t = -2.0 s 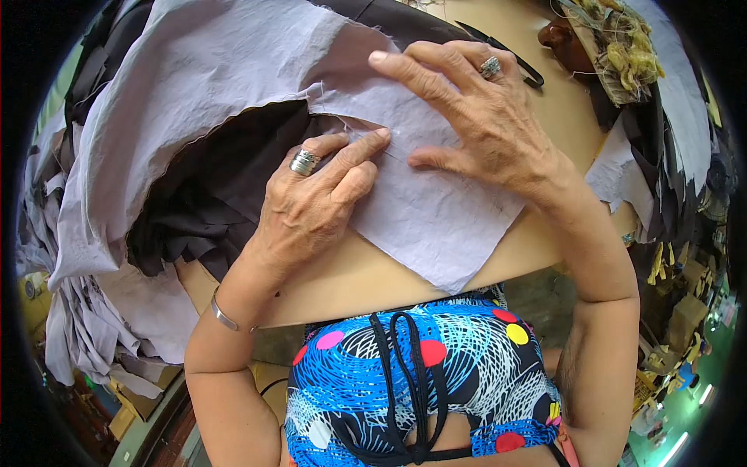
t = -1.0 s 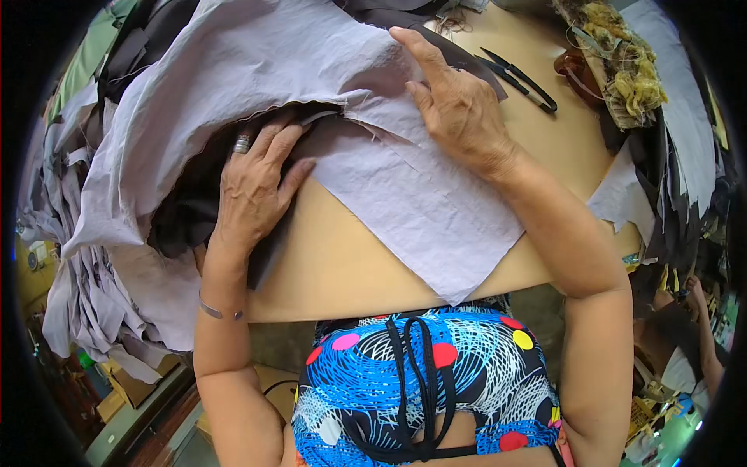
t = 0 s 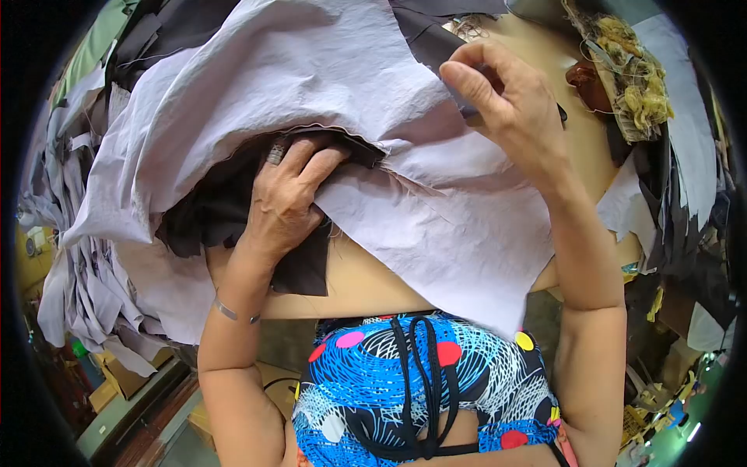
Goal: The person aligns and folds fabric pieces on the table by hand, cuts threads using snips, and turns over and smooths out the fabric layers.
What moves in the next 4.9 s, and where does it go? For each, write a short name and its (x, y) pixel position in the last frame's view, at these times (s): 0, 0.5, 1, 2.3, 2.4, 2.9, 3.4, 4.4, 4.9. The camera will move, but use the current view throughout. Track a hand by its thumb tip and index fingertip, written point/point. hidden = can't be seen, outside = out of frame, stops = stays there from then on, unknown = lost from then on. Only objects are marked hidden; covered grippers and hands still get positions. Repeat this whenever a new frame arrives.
lavender zippered fabric piece with dark lining: (321, 123) (333, 115) (342, 123) (353, 126) (352, 127) (355, 125) (356, 124) (348, 124) (349, 120)
left hand: (327, 187)/(346, 150) (306, 183)/(333, 153) (384, 219)/(401, 200) (400, 221)/(420, 200) (401, 227)/(420, 208) (392, 215)/(414, 192) (386, 214)/(402, 202) (363, 175)/(378, 160) (366, 135)/(384, 116)
right hand: (431, 76)/(449, 80) (411, 88)/(433, 83) (444, 132)/(421, 55) (441, 128)/(403, 91) (443, 129)/(404, 96) (445, 129)/(402, 86) (443, 127)/(398, 83) (437, 195)/(422, 164) (433, 188)/(416, 156)

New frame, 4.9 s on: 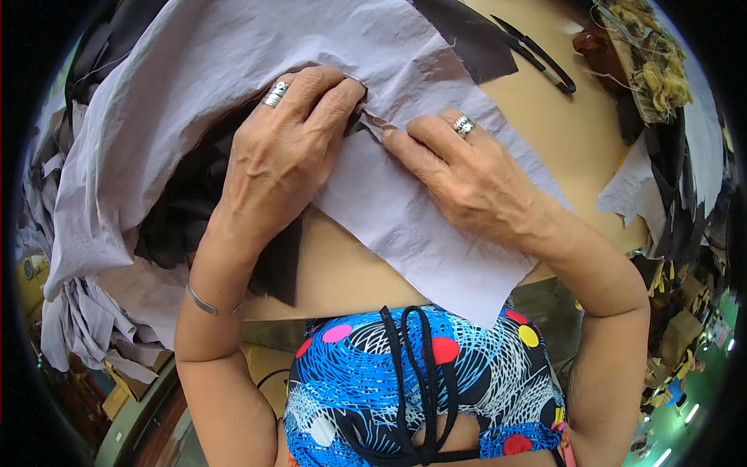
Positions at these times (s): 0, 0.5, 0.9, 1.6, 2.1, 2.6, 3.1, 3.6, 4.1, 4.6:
lavender zippered fabric piece with dark lining: (315, 99) (322, 103) (323, 104) (317, 101) (319, 103) (321, 102) (311, 101) (315, 107) (316, 111) (308, 113)
left hand: (337, 115)/(355, 90) (336, 131)/(330, 84) (312, 115)/(341, 87) (320, 116)/(324, 67) (304, 102)/(333, 78) (293, 96)/(332, 64) (285, 101)/(322, 61) (357, 51)/(336, 43) (345, 41)/(334, 39) (323, 88)/(324, 48)
right hand: (421, 173)/(399, 135) (420, 168)/(393, 125) (421, 167)/(391, 127) (420, 162)/(385, 116) (418, 161)/(386, 120) (416, 157)/(386, 119) (416, 154)/(383, 116) (414, 155)/(392, 115) (409, 139)/(386, 111) (413, 143)/(390, 112)

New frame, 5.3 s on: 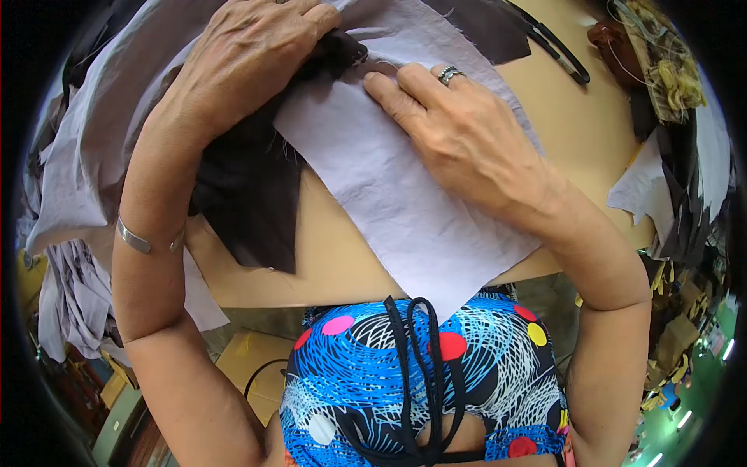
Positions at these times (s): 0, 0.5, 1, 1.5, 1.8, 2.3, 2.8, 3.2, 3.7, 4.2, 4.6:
lavender zippered fabric piece with dark lining: (309, 88) (299, 89) (308, 81) (288, 99) (286, 106) (287, 104) (289, 104) (282, 102) (273, 116) (282, 119) (286, 124)
black thread snips: (551, 46) (551, 46) (551, 46) (577, 9) (449, 76) (418, 68) (483, 20) (429, 60) (350, 6) (354, 38) (385, 102)
left hand: (306, 34)/(305, 33) (307, 38)/(307, 32) (310, 58)/(319, 20) (335, 54)/(337, 26) (342, 56)/(335, 30) (344, 54)/(341, 28) (338, 46)/(327, 24) (321, 49)/(316, 24) (319, 52)/(317, 25) (334, 62)/(314, 18) (337, 64)/(313, 19)
right hand: (418, 119)/(383, 83) (431, 143)/(411, 107) (555, 52)/(546, 20) (584, 23)/outside (452, 69)/(417, 39) (446, 76)/(441, 57) (485, 44)/(466, 16) (423, 96)/(404, 49) (350, 45)/(331, 8) (361, 80)/(331, 38) (387, 148)/(358, 99)

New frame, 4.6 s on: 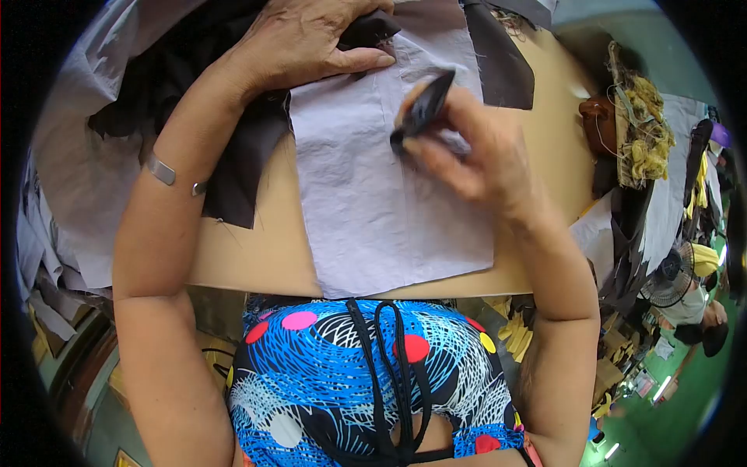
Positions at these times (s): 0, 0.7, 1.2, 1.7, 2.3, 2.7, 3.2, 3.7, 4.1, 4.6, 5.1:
lavender zippered fabric piece with dark lining: (303, 99) (308, 114) (311, 97) (216, 49) (78, 96) (301, 24) (324, 20) (212, 172) (214, 128) hidden hidden
black thread snips: (423, 111) (434, 223) (528, 169) (541, 130) (550, 98) (553, 83) stops
left hand: (377, 62)/(374, 14) (376, 64)/(377, 13) (376, 63)/(374, 12) (431, 155)/(415, 121) (441, 161)/(440, 122) (279, 122)/(281, 47) unknown
right hand: (405, 151)/(402, 100) (424, 244)/(421, 226) (501, 200)/(507, 158) (509, 8)/outside unknown

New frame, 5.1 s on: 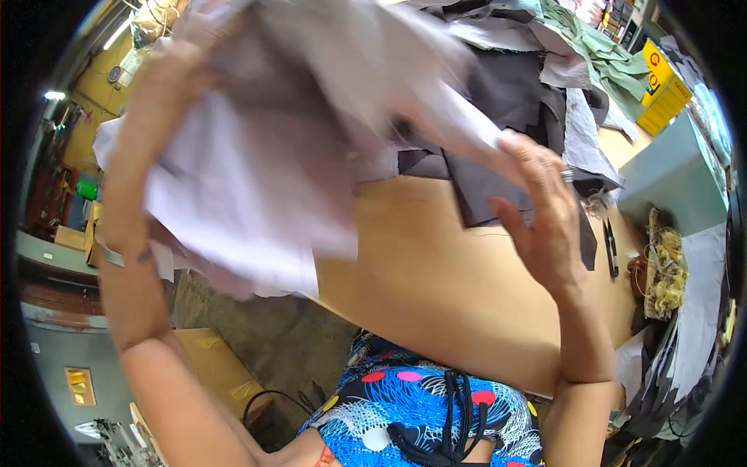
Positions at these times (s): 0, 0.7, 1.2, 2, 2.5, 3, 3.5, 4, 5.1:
lavender zippered fabric piece with dark lining: (292, 128) (195, 97) (203, 82) hidden hidden hidden hidden hidden hidden
dark-lined fabric piece with lavender panels: (496, 93) (496, 93) (496, 93) (530, 85) (587, 200) (559, 184) (572, 193) (581, 203) (568, 195)
left hand: (205, 64)/(208, 40) (219, 108)/(220, 96) (402, 7)/outside (498, 105)/(492, 96) (617, 122)/(603, 83) (560, 183)/(563, 150) (547, 188)/(556, 161) (561, 183)/(577, 156) (531, 229)/(537, 224)
right hand: (496, 199)/(506, 138) (471, 218)/(465, 201) (472, 223)/(467, 200) (481, 202)/(497, 165) (588, 201)/(584, 201) (583, 302)/(597, 264) (572, 288)/(579, 256) (602, 292)/(612, 269) (552, 309)/(557, 286)

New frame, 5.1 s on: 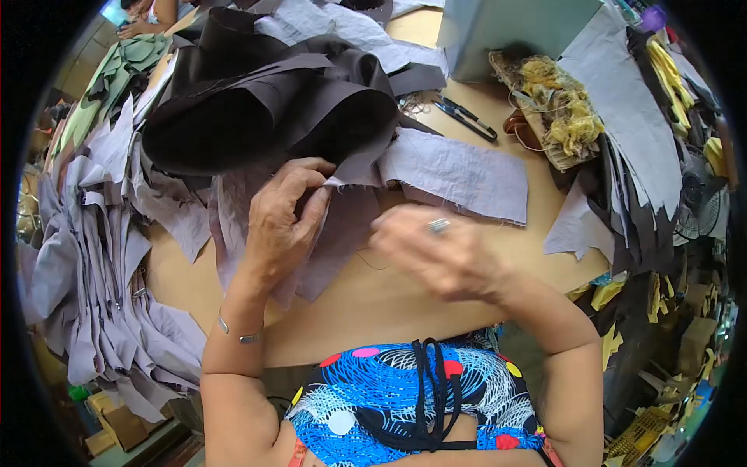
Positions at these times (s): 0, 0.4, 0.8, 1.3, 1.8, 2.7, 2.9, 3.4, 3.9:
dark-lined fabric piece with lavender panels: (303, 140) (293, 142) (304, 141) (298, 135) (305, 161) (307, 160) (309, 159) (311, 161) (311, 173)
left hand: (322, 193)/(323, 183) (259, 219)/(263, 211) (250, 212)/(243, 206) (350, 180)/(367, 158) (338, 251)/(356, 243) (337, 238)/(354, 221) (324, 220)/(342, 200) (328, 237)/(347, 221) (360, 206)/(358, 192)
right hand: (409, 251)/(389, 229) (368, 175)/(363, 146) (399, 182)/(392, 154) (386, 179)/(377, 156) (407, 183)/(391, 178) (380, 133)/(382, 131) (382, 145)/(377, 137) (394, 160)/(393, 162) (432, 129)/(431, 121)

